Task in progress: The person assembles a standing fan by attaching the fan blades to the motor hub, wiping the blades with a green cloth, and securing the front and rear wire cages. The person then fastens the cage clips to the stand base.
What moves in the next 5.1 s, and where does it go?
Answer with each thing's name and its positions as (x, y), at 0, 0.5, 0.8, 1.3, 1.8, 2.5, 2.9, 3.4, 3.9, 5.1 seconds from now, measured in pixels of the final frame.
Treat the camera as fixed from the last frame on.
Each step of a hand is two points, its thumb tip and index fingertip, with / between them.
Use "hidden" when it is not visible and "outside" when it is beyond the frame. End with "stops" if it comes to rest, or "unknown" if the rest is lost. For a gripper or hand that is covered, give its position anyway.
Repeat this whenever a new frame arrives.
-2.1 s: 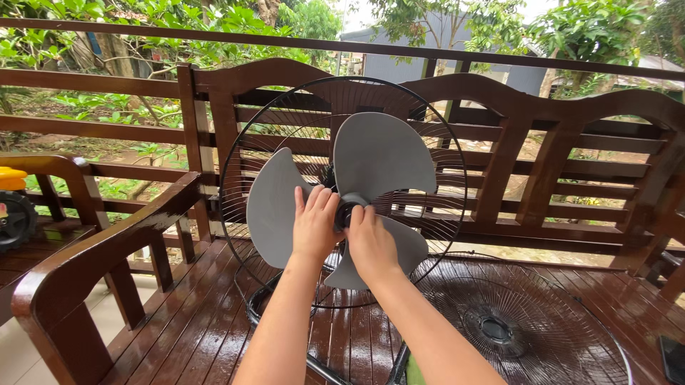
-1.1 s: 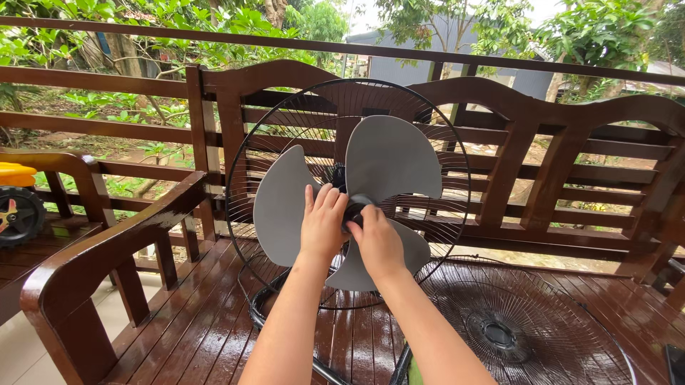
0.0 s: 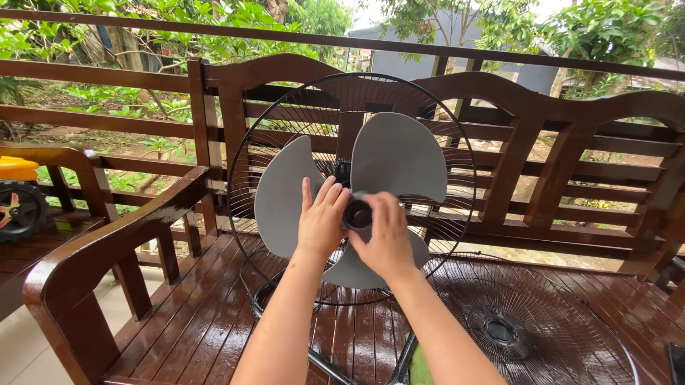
right hand: (354, 234)/(368, 205) (349, 222)/(368, 213) (349, 236)/(366, 204) (358, 230)/(356, 219) (346, 220)/(360, 213) (347, 220)/(371, 214) (353, 226)/(357, 213) (348, 221)/(371, 211) (360, 229)/(351, 223) (348, 219)/(366, 213)

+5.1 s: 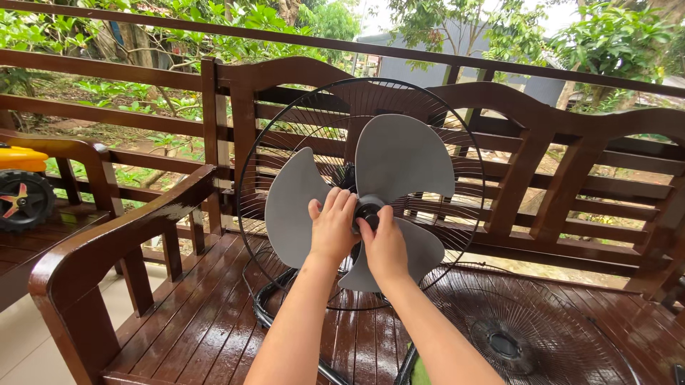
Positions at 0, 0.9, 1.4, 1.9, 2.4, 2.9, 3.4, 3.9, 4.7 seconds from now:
right hand: (360, 221)/(379, 216) (361, 220)/(380, 213) (372, 227)/(371, 214) (362, 223)/(377, 214) (372, 234)/(371, 219) (364, 227)/(379, 216) (368, 233)/(372, 218) (364, 229)/(375, 216) (370, 234)/(371, 212)

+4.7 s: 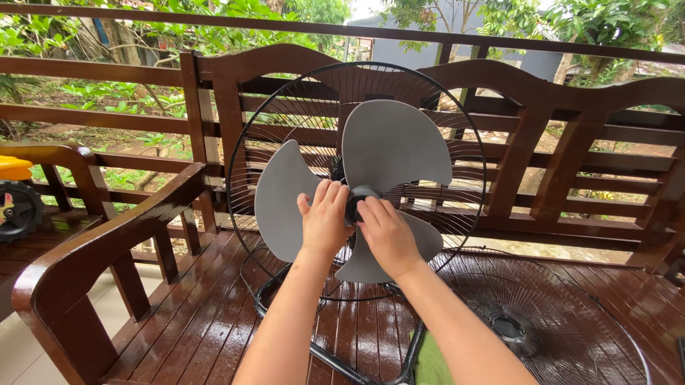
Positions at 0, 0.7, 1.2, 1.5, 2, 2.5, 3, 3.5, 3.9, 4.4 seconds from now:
black blade locking knob: (356, 210) (352, 210) (352, 210) (366, 212) (370, 208) (367, 207) (364, 206) stops
left hand: (348, 229)/(346, 192) (348, 227)/(348, 193) (346, 232)/(348, 192) (364, 237)/(350, 187) (362, 223)/(362, 206) (359, 218)/(354, 209) (373, 216)/(352, 212) (375, 210)/(353, 214) stops
right hand: (360, 227)/(360, 204) (359, 228)/(356, 209) (364, 226)/(357, 216) (381, 227)/(395, 194) (378, 223)/(390, 191) (384, 224)/(376, 187) (378, 226)/(376, 186) (382, 224)/(377, 188) stops

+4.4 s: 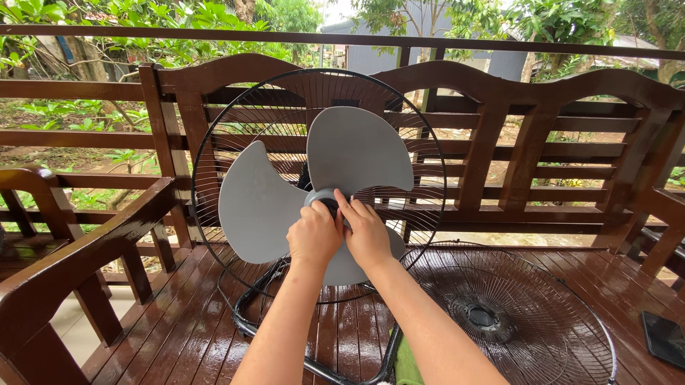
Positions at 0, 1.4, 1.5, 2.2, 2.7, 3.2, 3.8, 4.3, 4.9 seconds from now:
green cloth: (408, 365) (408, 365) (408, 365) (408, 365) (408, 365) (436, 368) (397, 350) (280, 235) (248, 270)
left hand: (339, 211)/(316, 221) (324, 239)/(312, 196) (325, 229)/(314, 192) (320, 230)/(314, 192) (331, 277)/(325, 243) (389, 347)/(396, 320) (392, 324)/(389, 315) (279, 239)/(262, 220) (239, 229)/(254, 222)
right hand: (344, 223)/(335, 191) (325, 226)/(334, 204) (326, 226)/(333, 204) (329, 225)/(328, 202) (334, 272)/(337, 233) (405, 362)/(408, 342) (398, 334)/(400, 325) (303, 246)/(296, 225) (270, 263)/(257, 245)

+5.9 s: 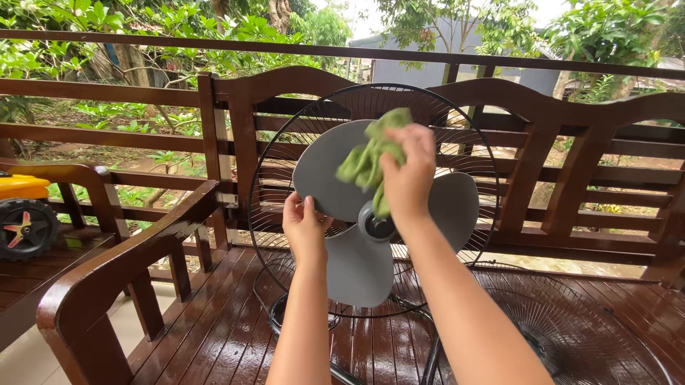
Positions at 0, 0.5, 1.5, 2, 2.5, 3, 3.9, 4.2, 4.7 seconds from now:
green cloth: (375, 156) (361, 150) (469, 196) (467, 319) (519, 333) (353, 337) outside outside hidden
left hand: (310, 199)/(310, 193) (312, 201)/(313, 194) (391, 239)/(395, 198) (416, 258)/(420, 222) (521, 369)/(503, 291) (358, 361)/(347, 313) outside outside (449, 354)/(456, 336)
right hand: (386, 156)/(386, 137) (355, 177)/(352, 151) (456, 220)/(456, 200) (464, 311)/(461, 292) (523, 325)/(517, 307) (362, 342)/(357, 323) outside outside (454, 356)/(455, 337)

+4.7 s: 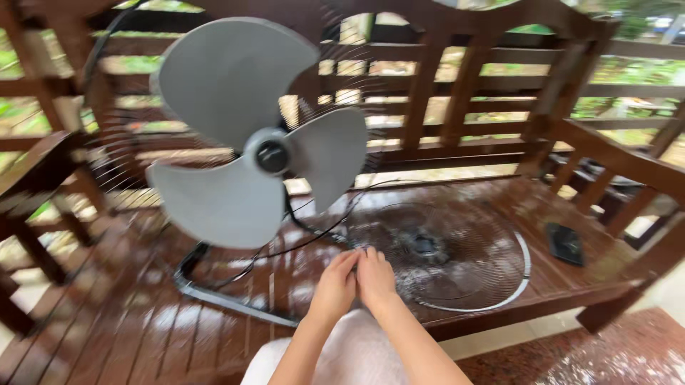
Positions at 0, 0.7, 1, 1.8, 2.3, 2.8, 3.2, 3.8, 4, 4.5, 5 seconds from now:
front wire fan grille with black center disc: (426, 247) (487, 239) (481, 286) (286, 140) (293, 123) (200, 276) (179, 148) (283, 161) (289, 168) (289, 170) (295, 161)
left hand: (352, 272)/(358, 255) (445, 214)/(438, 208) (481, 136)/(450, 87) outside outside outside (262, 193)/(209, 96) (96, 147)/outside (120, 155)/(16, 149) (130, 153)/(20, 149) (161, 126)/(58, 111)
right hand: (360, 272)/(360, 256) (473, 216)/(472, 214) (564, 87)/(555, 91) outside (496, 18)/(473, 36) (292, 38)/(309, 30) outside/(475, 31) (485, 88)/(478, 124) (462, 112)/(457, 141) (428, 113)/(407, 122) (418, 105)/(412, 109)

